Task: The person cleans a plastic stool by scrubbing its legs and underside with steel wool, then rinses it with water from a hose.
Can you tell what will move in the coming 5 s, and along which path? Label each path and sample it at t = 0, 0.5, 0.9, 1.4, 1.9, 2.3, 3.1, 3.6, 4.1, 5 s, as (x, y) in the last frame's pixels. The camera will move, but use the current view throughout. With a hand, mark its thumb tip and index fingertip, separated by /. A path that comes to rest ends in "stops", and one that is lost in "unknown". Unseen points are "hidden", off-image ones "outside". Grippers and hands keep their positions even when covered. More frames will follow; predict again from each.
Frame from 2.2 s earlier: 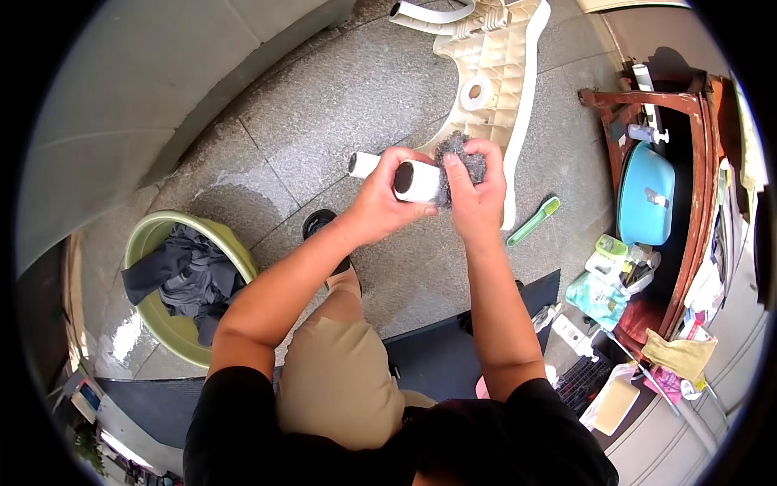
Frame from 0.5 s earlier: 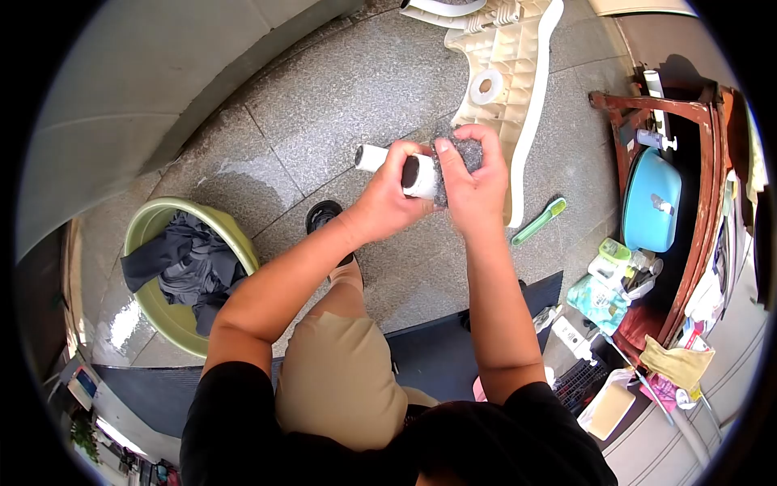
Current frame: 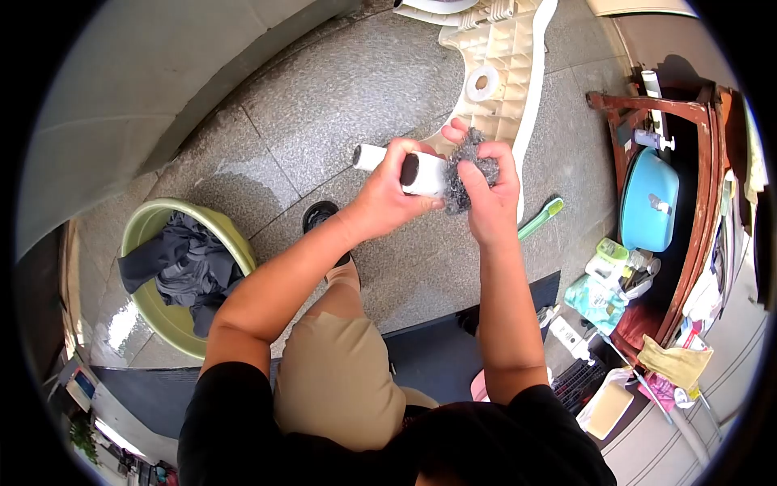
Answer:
steel wool scrubber: (470, 171) (450, 194) (464, 186) (446, 175) (473, 163) (465, 161) (443, 185) (445, 172) (454, 151) (463, 160)
left hand: (438, 205)/(428, 153) (442, 199)/(442, 152) (444, 191)/(440, 148) (449, 195)/(441, 142) (451, 190)/(446, 144) (450, 190)/(442, 146) (441, 190)/(439, 145) (442, 187)/(437, 139) (434, 187)/(425, 137) (434, 191)/(424, 142)
right hand: (451, 161)/(465, 154) (442, 187)/(458, 174) (440, 180)/(458, 169) (429, 178)/(445, 169) (449, 160)/(468, 156) (442, 158)/(463, 153) (425, 188)/(443, 182) (424, 176)/(443, 168) (430, 150)/(447, 143) (457, 158)/(471, 144)

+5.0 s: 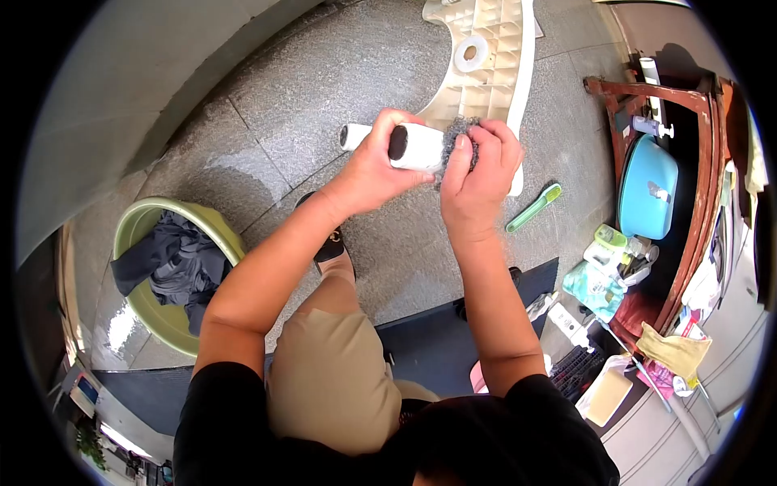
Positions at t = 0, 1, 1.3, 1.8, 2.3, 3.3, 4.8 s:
white plastic stool: (472, 68) (484, 70) (484, 71) (476, 70) (478, 73) (472, 71) (472, 88)
steel wool scrubber: (460, 146) (453, 221) (470, 152) (475, 154) (470, 179) (470, 165) (476, 159)
left hand: (430, 178)/(418, 127) (438, 168)/(424, 131) (434, 165)/(418, 128) (434, 166)/(416, 128) (440, 174)/(421, 136) (431, 165)/(417, 127) (434, 161)/(414, 124)
right hand: (454, 143)/(468, 129) (457, 214)/(468, 182) (470, 168)/(489, 136) (485, 159)/(485, 125) (476, 187)/(470, 146) (478, 160)/(460, 141) (480, 175)/(476, 144)

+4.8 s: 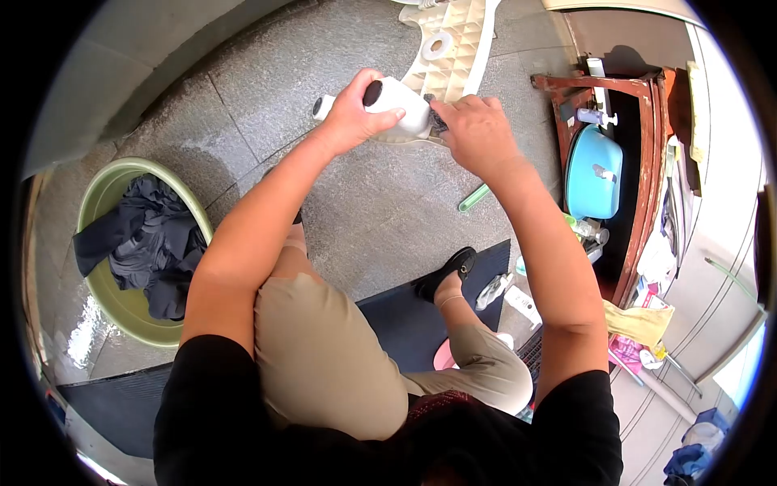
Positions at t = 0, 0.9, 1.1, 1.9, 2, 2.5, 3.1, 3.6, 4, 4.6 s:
white plastic stool: (437, 58) (424, 54) (431, 55) (437, 51) (422, 57) (358, 107) (357, 108) (356, 105) (356, 104) (372, 105)
steel wool scrubber: (437, 118) (426, 126) (434, 128) (454, 124) (455, 128) (417, 121) (379, 109) (396, 101) (391, 99) (411, 47)
left hand: (403, 115)/(387, 88) (391, 115)/(374, 92) (407, 116)/(391, 94) (432, 125)/(415, 99) (434, 132)/(421, 101) (369, 204)/(371, 185) (331, 190)/(338, 169) (334, 186)/(336, 165) (334, 185)/(336, 165) (410, 200)/(408, 166)
right hand: (441, 131)/(437, 106) (426, 128)/(424, 108) (441, 112)/(440, 102) (460, 122)/(451, 107) (452, 137)/(446, 116) (410, 122)/(420, 113) (379, 122)/(384, 111) (392, 107)/(400, 101) (387, 100)/(397, 97) (401, 44)/(422, 45)

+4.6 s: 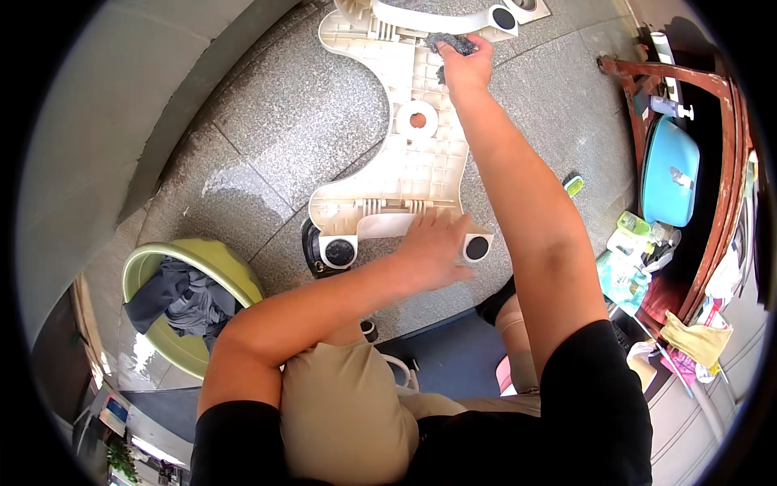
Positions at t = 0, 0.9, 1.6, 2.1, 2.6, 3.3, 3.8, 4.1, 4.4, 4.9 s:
white plastic stool: (415, 126) (423, 117) (425, 125) (421, 124) (410, 132) (418, 121) (425, 122) (446, 135) (455, 142) (445, 110)
steel wool scrubber: (450, 46) (429, 18) outside outside outside outside (551, 19) (516, 21) (531, 49) (525, 8)
left hand: (466, 264)/(464, 218) outside (385, 12)/outside (393, 16)/outside outside (397, 14)/outside (406, 29)/(363, 21) (462, 31)/(437, 39) (484, 26)/(500, 40) outside
right hand: (436, 45)/(464, 41) (438, 24)/(436, 12) outside (391, 6)/outside outside (388, 0)/outside (536, 21)/(542, 14) (507, 26)/(517, 14) (533, 35)/(534, 28) (516, 12)/(537, 2)

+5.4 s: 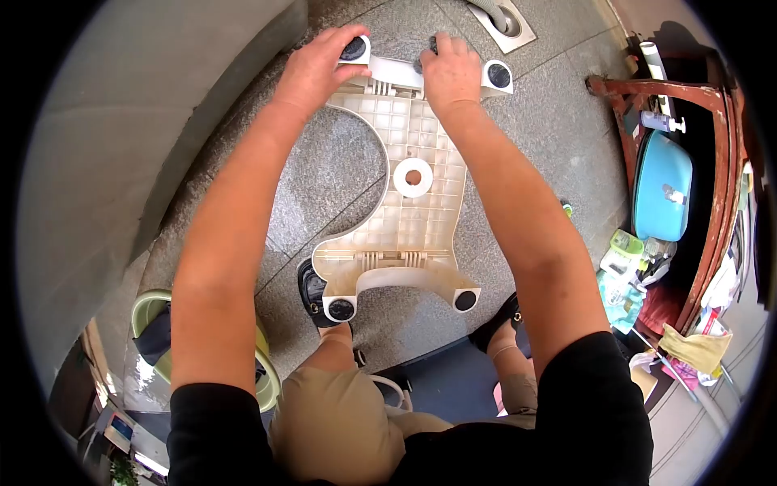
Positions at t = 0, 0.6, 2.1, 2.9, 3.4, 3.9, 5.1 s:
white plastic stool: (412, 177) (465, 203) (394, 204) (485, 259) (501, 251) (508, 251) (440, 253)
steel wool scrubber: (429, 51) (419, 118) (437, 120) (421, 155) (429, 138) (453, 126) (395, 144)
left hand: (369, 70)/(368, 31) (400, 193)/(398, 154) (461, 270)/(442, 228) (467, 272)/(448, 230) (472, 269)/(450, 210) (456, 283)/(439, 231) (452, 291)/(435, 242)
right hand: (427, 65)/(425, 55) (432, 125)/(423, 111) (429, 120)/(444, 115) (412, 159)/(434, 149) (416, 148)/(440, 136) (444, 131)/(462, 123) (399, 145)/(409, 123)

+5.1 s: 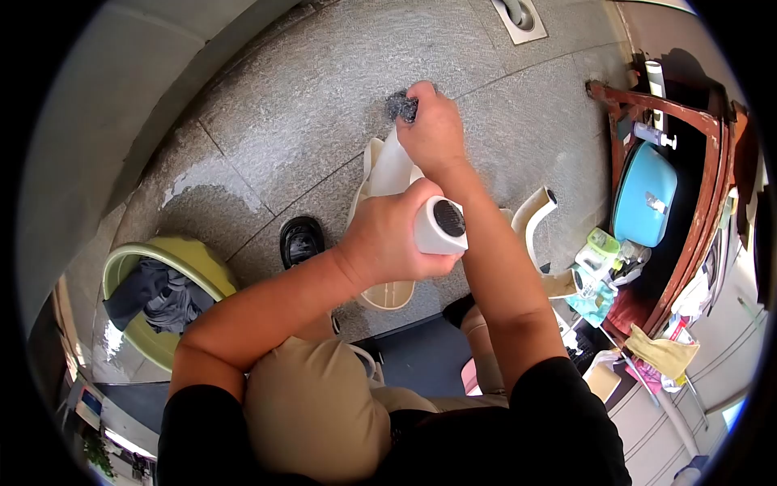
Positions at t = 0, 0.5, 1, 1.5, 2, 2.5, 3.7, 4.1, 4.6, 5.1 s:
white plastic stool: (435, 219) (438, 217) (436, 197) (477, 223) (497, 224) (475, 190) (461, 204) (448, 214) (457, 211) (460, 89)
steel wool scrubber: (402, 107) (410, 88) (405, 90) (430, 128) (425, 115) (394, 141) (385, 185) (437, 139) (457, 101) (545, 203)
left hand: (451, 253)/(440, 202) (457, 250)/(442, 198) (447, 266)/(437, 214) (452, 256)/(441, 207) (443, 274)/(437, 223) (381, 239)/(394, 206) (367, 221)/(368, 173) (403, 252)/(405, 217) (429, 300)/(446, 257) (444, 234)/(467, 219)
right hand: (406, 108)/(420, 88) (406, 102)/(420, 79) (406, 101)/(419, 84) (423, 135)/(436, 120) (414, 127)/(431, 113) (405, 151)/(404, 144) (381, 199)/(388, 186) (442, 146)/(446, 130) (438, 110)/(465, 94) (505, 199)/(562, 193)

